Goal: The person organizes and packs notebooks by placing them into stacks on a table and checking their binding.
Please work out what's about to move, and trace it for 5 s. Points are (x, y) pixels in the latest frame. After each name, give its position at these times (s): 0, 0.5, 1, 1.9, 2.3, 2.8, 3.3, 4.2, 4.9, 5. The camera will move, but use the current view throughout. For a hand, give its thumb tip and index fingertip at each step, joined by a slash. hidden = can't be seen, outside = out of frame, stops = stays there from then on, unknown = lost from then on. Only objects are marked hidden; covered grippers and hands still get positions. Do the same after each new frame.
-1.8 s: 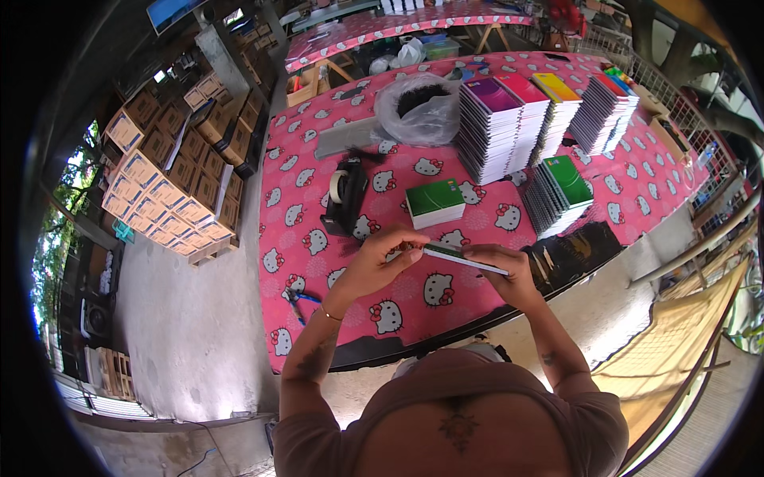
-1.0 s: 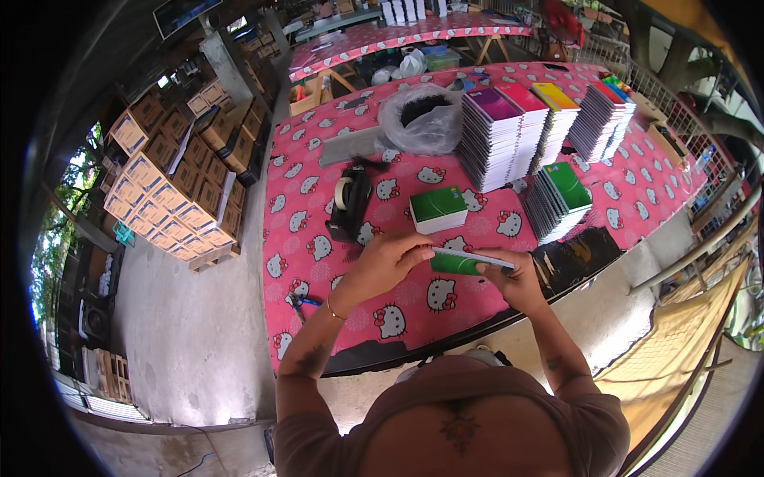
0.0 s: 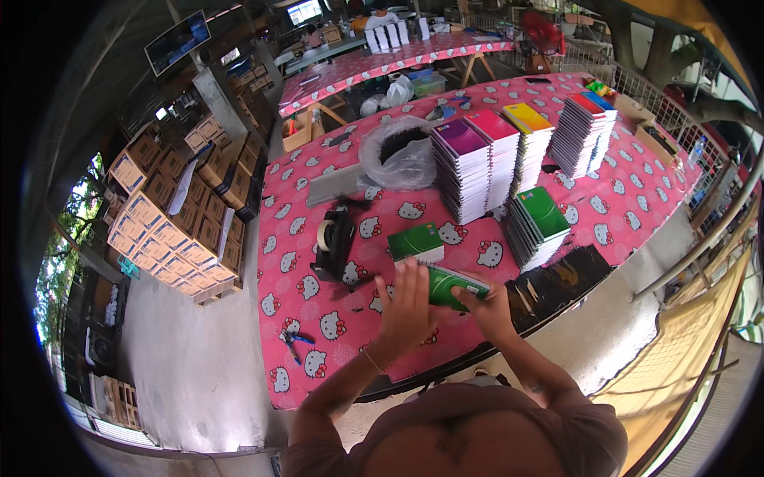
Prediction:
green notebook: (451, 287) (437, 287) (441, 278) (523, 234) (547, 235) (543, 210) stops
green notebook: (415, 241) (415, 241) (415, 241) (415, 241) (415, 241) (415, 241) (420, 238) (444, 312) stops
left hand: (448, 307)/(417, 265) (452, 324)/(428, 279) (461, 324)/(446, 270) (528, 235)/(531, 220) (551, 232)/(553, 220) (524, 220)/(535, 216) (442, 246)/(444, 232) (367, 283)/(362, 273) (403, 308)/(402, 303) (405, 307)/(404, 300)
right hand: (454, 287)/(451, 272) (449, 290)/(447, 270) (446, 289)/(453, 254) (519, 246)/(538, 197) (568, 233)/(566, 229) (552, 243)/(561, 210) (572, 244)/(581, 223) (451, 314)/(448, 302) stops

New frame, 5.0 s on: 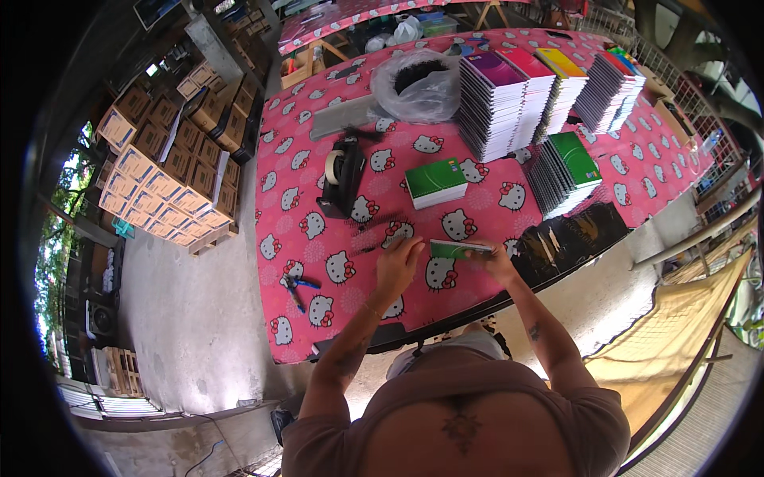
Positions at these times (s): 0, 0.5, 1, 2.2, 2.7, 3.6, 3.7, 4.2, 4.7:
green notebook: (460, 250) (467, 245) (470, 239) (473, 236) (469, 234) (461, 242) (460, 245) (451, 230) (438, 241)
left hand: (422, 248)/(420, 240) (450, 239)/(437, 204) (447, 228)/(438, 201) (482, 267)/(456, 209) (458, 235)/(457, 207) (470, 264)/(459, 224) (462, 253)/(456, 230) (480, 280)/(466, 226) (478, 270)/(454, 207)
right hand: (466, 254)/(463, 245) (477, 248)/(472, 235) (483, 241)/(477, 226) (473, 243)/(470, 222) (478, 244)/(470, 224) (463, 252)/(462, 233) (458, 259)/(457, 239) (469, 251)/(462, 237) (454, 254)/(448, 240)

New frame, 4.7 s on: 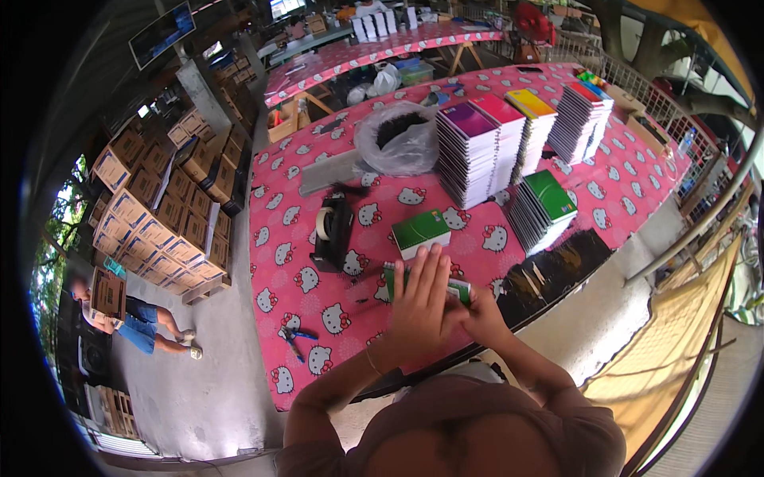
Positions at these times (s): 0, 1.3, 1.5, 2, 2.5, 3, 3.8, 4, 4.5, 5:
green notebook: (430, 287) (481, 278) (506, 264) (575, 188) (555, 195) stops
green notebook: (420, 229) (420, 229) (420, 229) (420, 229) (420, 229) (455, 259) (449, 296) (453, 297) (450, 302) (444, 291)
left hand: (467, 311)/(441, 256) (477, 279)/(480, 265) (500, 274)/(504, 259) (573, 164)/(571, 152) (505, 196)/(505, 183) (446, 271)/(451, 254) (413, 300)/(412, 294) (411, 297)/(409, 293) (416, 299)/(413, 290) (440, 311)/(412, 276)
right hand: (445, 298)/(439, 286) (500, 274)/(495, 263) (522, 269)/(520, 265) (576, 192)/(566, 179) (577, 189)/(582, 176) (488, 262)/(489, 234) (460, 298)/(454, 289) (463, 298)/(457, 287) (464, 303)/(455, 290) (459, 293)/(452, 277)

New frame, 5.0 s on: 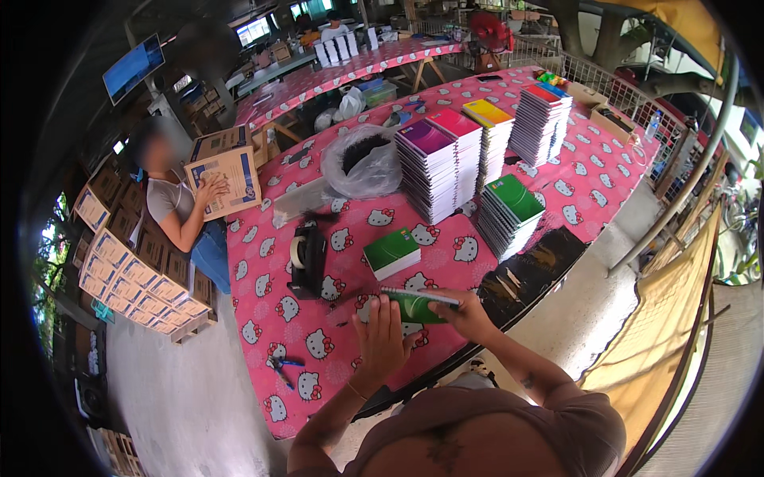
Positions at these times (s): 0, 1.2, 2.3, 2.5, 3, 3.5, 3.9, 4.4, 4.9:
green notebook: (417, 306) (451, 285) (446, 292) (441, 293) (444, 277) (488, 257) (516, 236) (534, 229) (512, 198)
left hand: (415, 326)/(384, 295) (454, 282)/(439, 245) (440, 291)/(422, 251) (450, 321)/(418, 273) (475, 336)/(458, 282) (496, 255)/(493, 244) (518, 245)/(515, 231) (534, 228)/(542, 215) (494, 224)/(507, 215)
right hand: (431, 307)/(422, 292) (457, 294)/(449, 273) (450, 297)/(439, 276) (444, 295)/(438, 268) (460, 283)/(462, 238) (487, 270)/(501, 212) (519, 247)/(518, 212) (543, 226)/(541, 217) (525, 230)/(527, 198)

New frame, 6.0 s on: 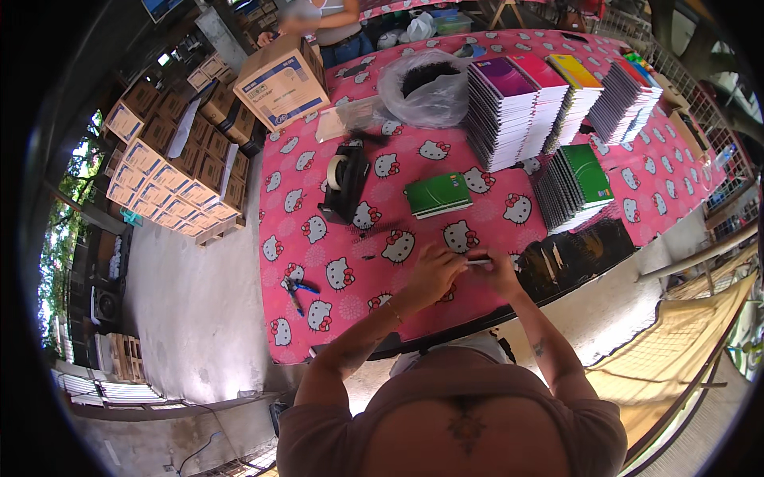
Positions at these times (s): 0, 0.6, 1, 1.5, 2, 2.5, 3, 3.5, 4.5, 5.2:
green notebook: (468, 262) (454, 261) (456, 260) (456, 265) (456, 269) (459, 267) (452, 275) (462, 269) (493, 266) (492, 240)
left hand: (459, 270)/(466, 262) (408, 253)/(408, 244) (413, 259)/(413, 252) (408, 251)/(409, 252) (404, 252)/(408, 254) (406, 253)/(404, 251) (417, 264)/(419, 251) (447, 287)/(429, 248) (507, 241)/(474, 184) (538, 297)/(530, 250)
right hand: (470, 272)/(471, 250) (462, 265)/(458, 255) (463, 264)/(458, 253) (464, 269)/(459, 256) (467, 273)/(462, 260) (471, 274)/(465, 260) (465, 280)/(459, 267) (469, 273)/(465, 259) (494, 273)/(489, 248) (517, 253)/(552, 192)

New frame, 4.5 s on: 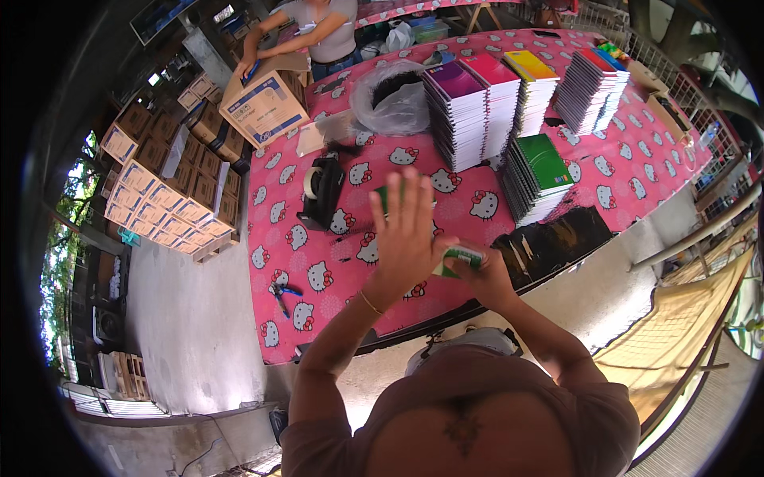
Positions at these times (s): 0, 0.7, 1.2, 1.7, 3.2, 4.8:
green notebook: (451, 259) (449, 233) (451, 236) (472, 238) (531, 160) (551, 160)
green notebook: (394, 198) (394, 198) (394, 198) (394, 198) (394, 198) (431, 260)
left hand: (457, 233)/(420, 182) (489, 284)/(476, 239) (455, 241)/(454, 227) (482, 243)/(485, 225) (518, 163)/(497, 163) (367, 239)/(364, 231)
right hand: (450, 265)/(443, 241) (469, 244)/(495, 181) (477, 244)/(470, 223) (504, 243)/(501, 240) (553, 159)/(538, 156) (438, 267)/(434, 257)

